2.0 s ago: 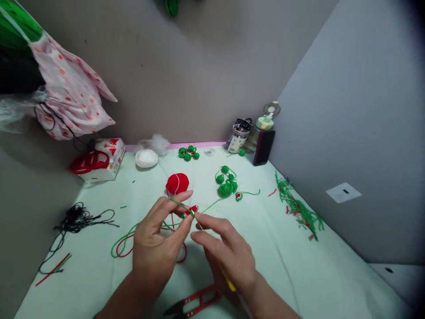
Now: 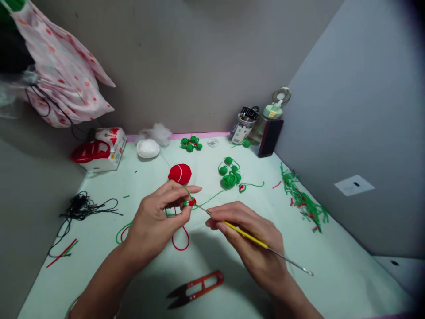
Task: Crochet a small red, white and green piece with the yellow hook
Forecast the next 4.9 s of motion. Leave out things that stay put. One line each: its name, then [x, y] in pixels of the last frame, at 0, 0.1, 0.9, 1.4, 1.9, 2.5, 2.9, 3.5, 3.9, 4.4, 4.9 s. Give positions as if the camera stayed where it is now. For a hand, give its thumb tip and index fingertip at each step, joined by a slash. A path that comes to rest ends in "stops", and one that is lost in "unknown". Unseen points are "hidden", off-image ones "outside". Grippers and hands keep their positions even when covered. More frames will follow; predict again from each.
yellow crochet hook: [251, 237] [254, 231] [259, 236] [257, 240] [256, 217] [259, 232] [260, 234] [261, 234] [260, 225] [258, 213] [249, 207]
small red, white and green crochet piece: [190, 203] [192, 204] [199, 208] [198, 207] [195, 204] [198, 204] [200, 203] [200, 204] [197, 204] [206, 208] [215, 216]
left hand: [189, 204]/[201, 195] [195, 206]/[203, 192] [203, 206]/[206, 190] [202, 203]/[205, 188] [201, 205]/[210, 193] [206, 202]/[208, 189] [207, 201]/[207, 184] [206, 203]/[208, 186] [204, 203]/[207, 185] [208, 205]/[209, 192] [217, 213]/[218, 203]
right hand: [219, 224]/[207, 218] [220, 220]/[212, 216] [224, 221]/[215, 218] [221, 224]/[211, 223] [227, 208]/[222, 208] [224, 216]/[218, 216] [225, 216]/[219, 216] [225, 215]/[219, 215] [227, 212]/[222, 211] [233, 204]/[228, 207] [230, 201]/[227, 206]

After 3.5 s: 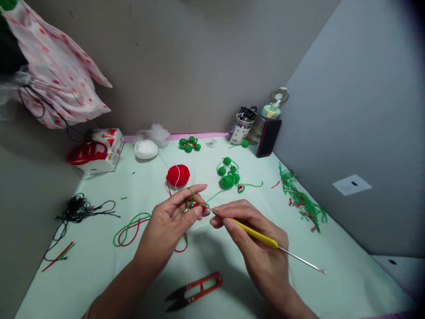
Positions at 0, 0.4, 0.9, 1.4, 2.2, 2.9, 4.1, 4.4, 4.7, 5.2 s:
yellow crochet hook: [259, 236] [258, 227] [256, 215] [247, 208] [265, 242] [260, 238] [263, 210] [257, 220] [260, 232] [259, 220]
small red, white and green crochet piece: [198, 206] [195, 206] [204, 210] [213, 217] [205, 211] [206, 214] [203, 216] [211, 214] [211, 219] [213, 221]
left hand: [204, 205]/[206, 187] [202, 204]/[205, 186] [206, 207]/[207, 194] [215, 215]/[216, 205] [208, 203]/[207, 196] [208, 203]/[207, 203] [205, 208]/[208, 191] [211, 210]/[204, 183] [210, 208]/[212, 188] [217, 215]/[215, 190]
right hand: [223, 217]/[217, 217] [225, 214]/[220, 213] [231, 205]/[226, 209] [228, 203]/[225, 208] [233, 215]/[227, 213] [225, 219]/[218, 219] [241, 204]/[229, 204] [225, 213]/[214, 208] [226, 216]/[214, 207] [229, 210]/[217, 209]

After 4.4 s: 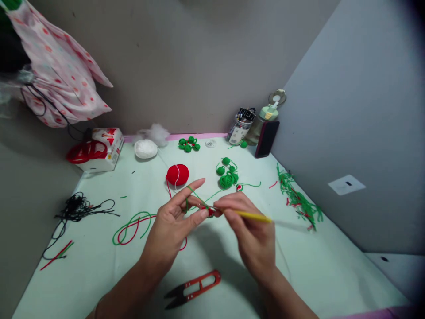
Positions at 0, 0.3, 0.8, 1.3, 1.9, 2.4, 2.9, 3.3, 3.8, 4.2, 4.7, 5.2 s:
yellow crochet hook: [255, 216] [257, 228] [257, 216] [256, 220] [227, 250] [255, 202] [260, 203] [259, 216] [260, 201] [236, 247] [257, 200] [227, 251]
small red, white and green crochet piece: [210, 212] [210, 216] [213, 218] [203, 216] [205, 213] [206, 220] [204, 223] [211, 220] [206, 222] [207, 223] [209, 228] [205, 228]
left hand: [210, 208]/[204, 181] [210, 206]/[211, 187] [216, 212]/[215, 188] [207, 205]/[211, 189] [209, 203]/[208, 187] [211, 205]/[207, 183] [211, 207]/[210, 186] [217, 210]/[211, 186] [211, 204]/[209, 189] [213, 205]/[209, 188] [216, 210]/[214, 193] [212, 205]/[212, 190]
right hand: [224, 210]/[213, 205] [225, 213]/[213, 204] [228, 207]/[216, 205] [227, 210]/[217, 203] [212, 220]/[199, 210] [236, 200]/[226, 203] [242, 199]/[231, 201] [226, 210]/[215, 209] [241, 199]/[230, 203] [215, 219]/[201, 209] [240, 200]/[229, 204] [216, 221]/[199, 213]

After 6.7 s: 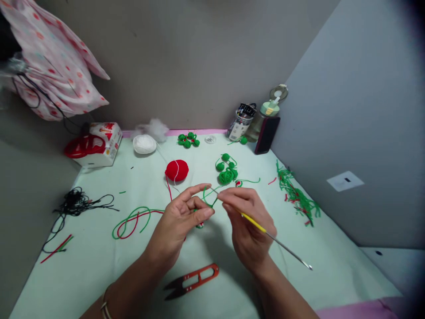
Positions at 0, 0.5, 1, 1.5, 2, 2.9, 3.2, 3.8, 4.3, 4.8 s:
yellow crochet hook: [255, 224] [244, 196] [228, 197] [266, 197] [283, 199] [204, 236] [232, 222] [223, 229] [209, 254] [236, 216]
small red, white and green crochet piece: [200, 223] [193, 211] [185, 204] [213, 205] [238, 189] [227, 198] stops
red yarn strand: [129, 227] [129, 227] [129, 227] [129, 227] [129, 227] [177, 225] [188, 224] [187, 221] [173, 224] [158, 200]
left hand: [216, 208]/[211, 186] [213, 207]/[216, 205] [205, 206]/[199, 211] [217, 209]/[222, 198] [233, 262]/[234, 252] [164, 228]/[164, 220] [194, 249]/[193, 251] [183, 234]/[188, 229] [156, 216]/[161, 217] [91, 201]/[93, 198]
right hand: [225, 203]/[216, 197] [228, 196]/[218, 189] [209, 200]/[206, 211] [241, 197]/[229, 201] [263, 201]/[250, 202] [191, 249]/[191, 253] [211, 237]/[211, 229] [195, 240]/[194, 237] [188, 275]/[191, 277] [214, 232]/[217, 231]

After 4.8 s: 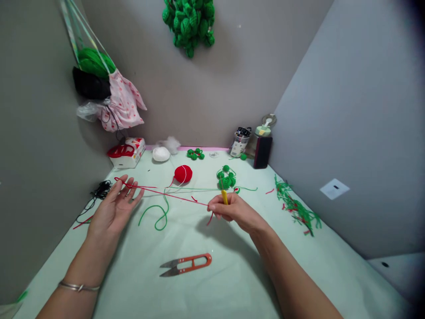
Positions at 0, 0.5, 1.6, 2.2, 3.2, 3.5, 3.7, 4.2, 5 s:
yellow crochet hook: [225, 198] [262, 183] [217, 207] hidden [242, 179] [239, 174] [237, 171] [221, 213] [226, 207]
red yarn strand: [166, 194] [193, 182] [189, 205] [187, 205] [192, 206] [191, 205] [191, 205] [194, 209] [194, 209]
green yarn ball: [224, 183] [224, 183] [224, 183] hidden [201, 188] stops
left hand: [122, 182]/[125, 178] [153, 187]/[153, 188] [200, 219]/[198, 215] [193, 212]/[190, 219] [199, 219]/[197, 227] [199, 220]/[197, 227] [200, 220]/[198, 226] [204, 228]/[207, 235] [204, 225]/[203, 233]
right hand: [207, 206]/[210, 211] [241, 175]/[238, 174] [191, 212]/[192, 209] unknown

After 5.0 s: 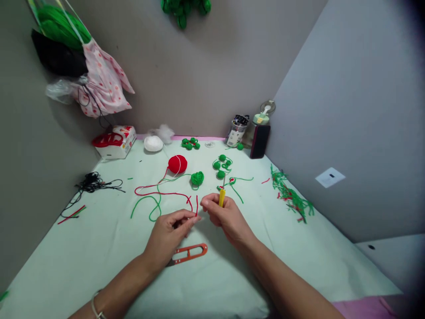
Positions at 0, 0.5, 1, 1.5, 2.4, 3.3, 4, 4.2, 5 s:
yellow crochet hook: [222, 198] [218, 202] [212, 206] [214, 206] [217, 206] [231, 216] [229, 215] [226, 198] [232, 189]
red yarn strand: [189, 200] [188, 201] [185, 201] [189, 205] [191, 206] [187, 208] [189, 213] [192, 216] [205, 206]
left hand: [199, 217]/[198, 224] [198, 219]/[198, 225] [188, 215]/[196, 205] [187, 207]/[186, 204] [196, 215]/[194, 219] [191, 206]/[188, 212] [193, 210]/[190, 216] [194, 212]/[191, 218] [183, 188]/[194, 187]
right hand: [201, 198]/[205, 208] [195, 207]/[198, 210] [192, 215]/[192, 217] [191, 212]/[194, 219] [192, 211]/[197, 213] [206, 209]/[202, 218] [205, 211]/[201, 217] [209, 198]/[208, 208] [213, 189]/[209, 196]

